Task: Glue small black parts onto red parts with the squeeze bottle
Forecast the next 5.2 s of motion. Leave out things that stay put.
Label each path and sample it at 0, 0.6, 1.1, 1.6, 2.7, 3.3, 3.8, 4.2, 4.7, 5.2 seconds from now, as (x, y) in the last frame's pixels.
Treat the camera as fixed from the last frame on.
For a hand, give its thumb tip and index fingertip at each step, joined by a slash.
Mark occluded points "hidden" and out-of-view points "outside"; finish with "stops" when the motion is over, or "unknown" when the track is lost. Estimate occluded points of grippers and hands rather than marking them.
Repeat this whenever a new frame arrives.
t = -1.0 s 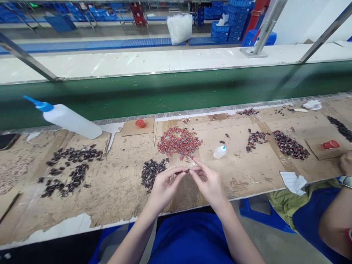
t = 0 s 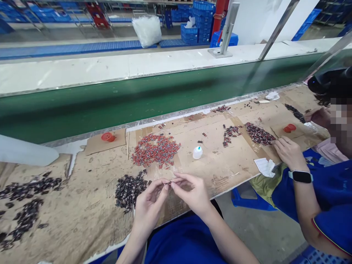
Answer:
small squeeze bottle with blue tip: (197, 153) (197, 153) (197, 153) (197, 153) (205, 164) (187, 168) (182, 170) (182, 169) (182, 169) (190, 160)
small black and red assembled piece: (169, 184) (172, 188) (201, 172) (235, 154) stops
small black part: hidden hidden hidden hidden (143, 168) (168, 179) stops
left hand: (170, 185)/(170, 183) (171, 191)/(171, 187) (164, 192)/(164, 183) (149, 192)/(150, 189) (142, 169)/(147, 170) (165, 180)/(168, 177) (165, 180)/(168, 179) (165, 180)/(167, 180) (164, 179)/(167, 180) (159, 174)/(162, 172)
right hand: (171, 185)/(169, 174) (176, 190)/(170, 187) (206, 174)/(203, 174) (190, 158)/(203, 143) (206, 161)/(207, 160) (182, 165)/(185, 171) (177, 168)/(179, 172) (178, 167)/(180, 170) (178, 167)/(180, 172) (184, 164)/(198, 159)

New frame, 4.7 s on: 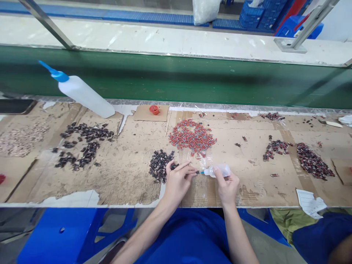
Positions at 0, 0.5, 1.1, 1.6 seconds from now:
small squeeze bottle with blue tip: (218, 171) (229, 165) (230, 169) (230, 169)
left hand: (193, 171)/(197, 173) (191, 164)/(194, 164) (194, 153)/(196, 154) (202, 177)/(206, 180)
right hand: (214, 167)/(213, 172) (221, 167)/(235, 166) (225, 179)/(247, 177) (206, 180)/(203, 178)

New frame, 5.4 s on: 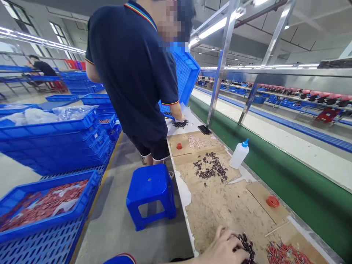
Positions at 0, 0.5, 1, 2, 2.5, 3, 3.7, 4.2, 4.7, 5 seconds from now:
left hand: outside/(246, 261) outside outside outside outside outside outside outside outside outside

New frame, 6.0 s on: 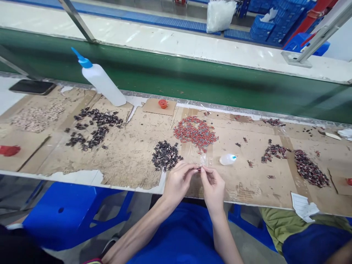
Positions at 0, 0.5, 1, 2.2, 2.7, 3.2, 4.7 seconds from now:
small squeeze bottle with blue tip: (228, 159) (228, 159) (228, 159) (222, 170) (217, 166) (218, 166) (232, 163)
small black part: (200, 169) (201, 172) (254, 168) stops
small red part: (201, 169) (202, 172) (254, 168) stops
left hand: (196, 168)/(199, 170) (200, 174)/(203, 173) (181, 158)/(184, 158) (193, 168)/(194, 166) (193, 168)/(195, 167) (193, 168)/(195, 167) (200, 169)/(203, 170)
right hand: (201, 170)/(198, 170) (204, 175)/(201, 172) (224, 164)/(235, 156) (223, 165)/(218, 172) (217, 161)/(215, 172) (218, 161)/(216, 174) (207, 171)/(205, 169)

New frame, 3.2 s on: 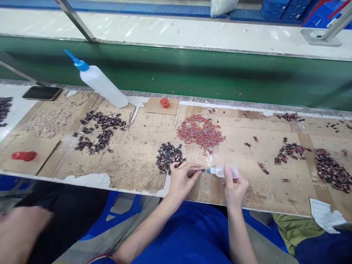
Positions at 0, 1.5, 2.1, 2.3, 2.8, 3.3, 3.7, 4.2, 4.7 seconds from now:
small squeeze bottle with blue tip: (225, 172) (241, 169) (241, 169) (241, 169) (241, 169) (241, 169) (241, 169) (241, 169) (243, 174)
small black part: (202, 169) hidden (201, 169) (205, 171) (204, 175) (205, 174) (212, 178) (241, 175) (272, 173)
small red part: hidden (212, 171) (213, 169) (209, 170) (206, 174) (206, 174) (212, 178) (242, 175) (272, 173)
left hand: (199, 171)/(200, 170) (206, 174)/(209, 175) (200, 170)/(203, 171) (201, 172)/(204, 174) (204, 179)/(204, 178) (202, 180)/(205, 179) (212, 184)/(215, 181) (184, 161)/(189, 162) (187, 162)/(193, 163)
right hand: (225, 166)/(224, 178) (213, 176)/(211, 174) (212, 174)/(211, 171) (209, 175)/(209, 172) (206, 179)/(207, 176) (206, 180)/(204, 176) (214, 185)/(212, 179) (238, 173)/(252, 164) (242, 176)/(244, 173)

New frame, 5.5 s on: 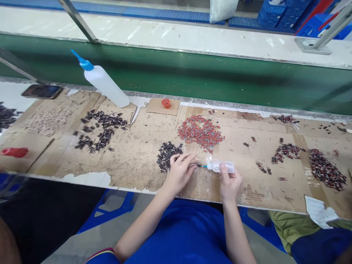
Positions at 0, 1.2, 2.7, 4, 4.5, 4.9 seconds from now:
small squeeze bottle with blue tip: (222, 166) (221, 166) (232, 167) stops
small red part: hidden hidden (211, 170) (201, 169) stops
left hand: (194, 164)/(198, 156) (195, 164)/(198, 164) (200, 169)/(203, 165) (198, 172)/(203, 171) stops
right hand: (220, 163)/(218, 167) (218, 162)/(217, 166) (212, 174)/(208, 169) (202, 173)/(199, 170) stops

